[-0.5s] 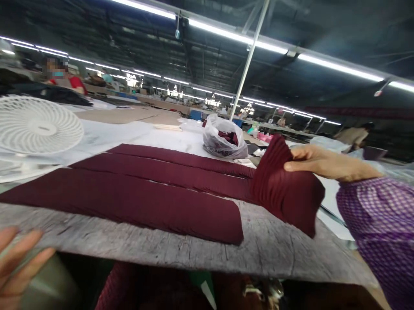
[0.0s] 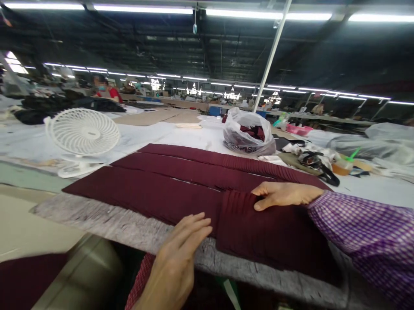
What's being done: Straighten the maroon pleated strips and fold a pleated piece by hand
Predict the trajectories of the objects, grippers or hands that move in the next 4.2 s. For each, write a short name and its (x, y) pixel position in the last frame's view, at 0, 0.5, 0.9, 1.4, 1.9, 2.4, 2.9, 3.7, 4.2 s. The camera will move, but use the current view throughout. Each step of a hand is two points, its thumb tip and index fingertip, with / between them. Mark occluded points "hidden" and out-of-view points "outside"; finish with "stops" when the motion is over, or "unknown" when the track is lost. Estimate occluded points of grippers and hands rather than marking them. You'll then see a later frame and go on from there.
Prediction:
stack of maroon fabric pieces: (272, 231) (274, 231) (276, 231) (275, 231) (274, 232) (279, 235) (283, 236) stops
left hand: (190, 242)/(213, 231) (198, 248)/(220, 234) (206, 240)/(227, 225) (219, 236)/(234, 230) (218, 236)/(233, 225) (218, 235)/(234, 229) (249, 245)/(263, 236) stops

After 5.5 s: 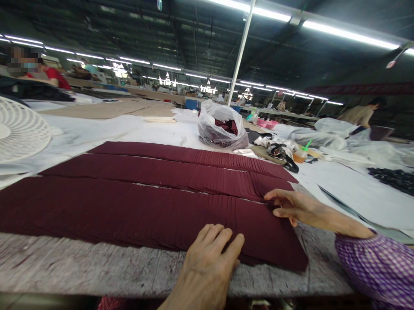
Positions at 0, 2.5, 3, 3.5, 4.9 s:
right hand: (271, 211)/(265, 201) (264, 192)/(225, 153) (244, 226)/(222, 201) unknown

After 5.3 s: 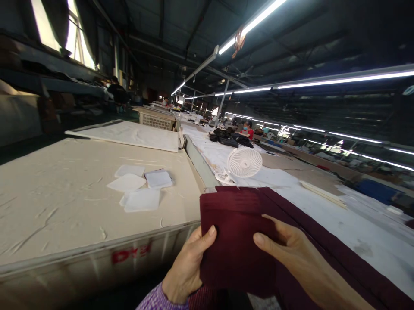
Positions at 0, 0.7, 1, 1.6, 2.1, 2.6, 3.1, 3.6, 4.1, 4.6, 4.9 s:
stack of maroon fabric pieces: (237, 239) (243, 249) (241, 250) (241, 250) (241, 251) (240, 253) (241, 255) stops
left hand: (216, 228)/(223, 222) (228, 235)/(230, 226) (226, 235)/(228, 225) (212, 218)/(226, 215) (215, 225)/(224, 217) (226, 236)/(226, 224) (206, 215)/(225, 212) (227, 239)/(224, 222) (223, 238)/(223, 225) (204, 216)/(219, 211) (203, 215)/(216, 206)
right hand: (253, 230)/(243, 219) (253, 230)/(252, 227) (254, 229)/(253, 211) (249, 228)/(246, 229) (249, 229)/(246, 220) (250, 230)/(248, 214) (249, 232)/(247, 233) (250, 232)/(250, 227) (248, 234)/(248, 219) (247, 234)/(240, 226) (249, 235)/(241, 229)

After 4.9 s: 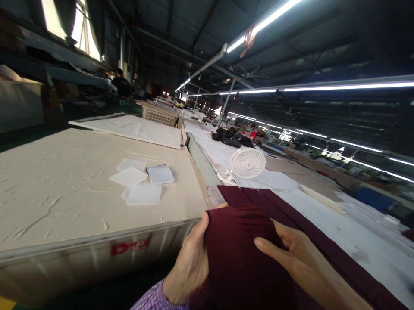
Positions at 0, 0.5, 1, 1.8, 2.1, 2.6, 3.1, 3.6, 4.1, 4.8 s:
left hand: (209, 213)/(221, 205) (232, 237)/(230, 226) (231, 238)/(230, 226) (211, 214)/(232, 217) (208, 213)/(232, 216) (203, 211)/(220, 209) (203, 213)/(227, 217) (233, 239)/(233, 225) (234, 242)/(234, 226) (229, 242)/(231, 223)
right hand: (255, 236)/(245, 229) (255, 232)/(254, 219) (259, 232)/(260, 210) (254, 232)/(253, 244) (255, 235)/(254, 247) (257, 238)/(261, 249) (251, 235)/(245, 232) (254, 232)/(251, 219) (260, 232)/(258, 211) (264, 236)/(258, 210)

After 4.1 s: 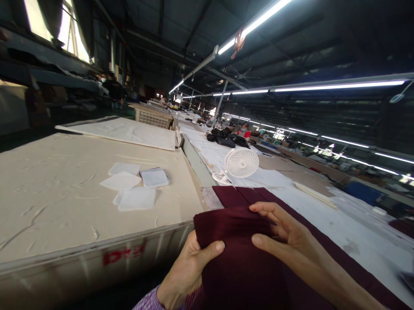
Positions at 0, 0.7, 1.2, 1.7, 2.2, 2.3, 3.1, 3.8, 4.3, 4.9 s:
stack of maroon fabric pieces: (239, 257) (236, 258) (235, 257) (235, 250) (237, 253) (237, 254) (237, 240) (233, 243) stops
left hand: (226, 242)/(226, 227) (221, 243)/(223, 224) (219, 241)/(221, 227) (214, 231)/(216, 216) (202, 220)/(207, 222) (202, 220)/(206, 222) (211, 241)/(216, 219) (222, 237)/(220, 223) (224, 240)/(222, 224) (220, 237)/(219, 224)
right hand: (251, 231)/(249, 210) (254, 235)/(249, 209) (253, 241)/(249, 224) (243, 236)/(237, 232) (247, 238)/(254, 251) (247, 236)/(253, 250) (244, 223)/(241, 233) (239, 226)/(234, 225) (245, 222)/(244, 199) (245, 231)/(240, 221)

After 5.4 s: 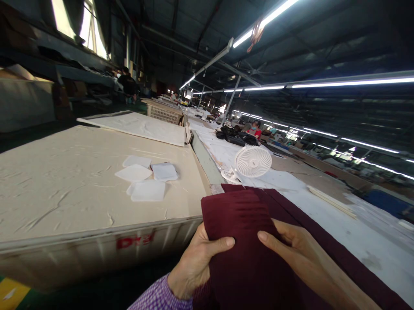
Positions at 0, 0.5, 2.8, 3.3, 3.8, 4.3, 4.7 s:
left hand: (238, 242)/(233, 222) (231, 232)/(227, 219) unknown
right hand: (257, 234)/(257, 244) (258, 230)/(256, 220) unknown

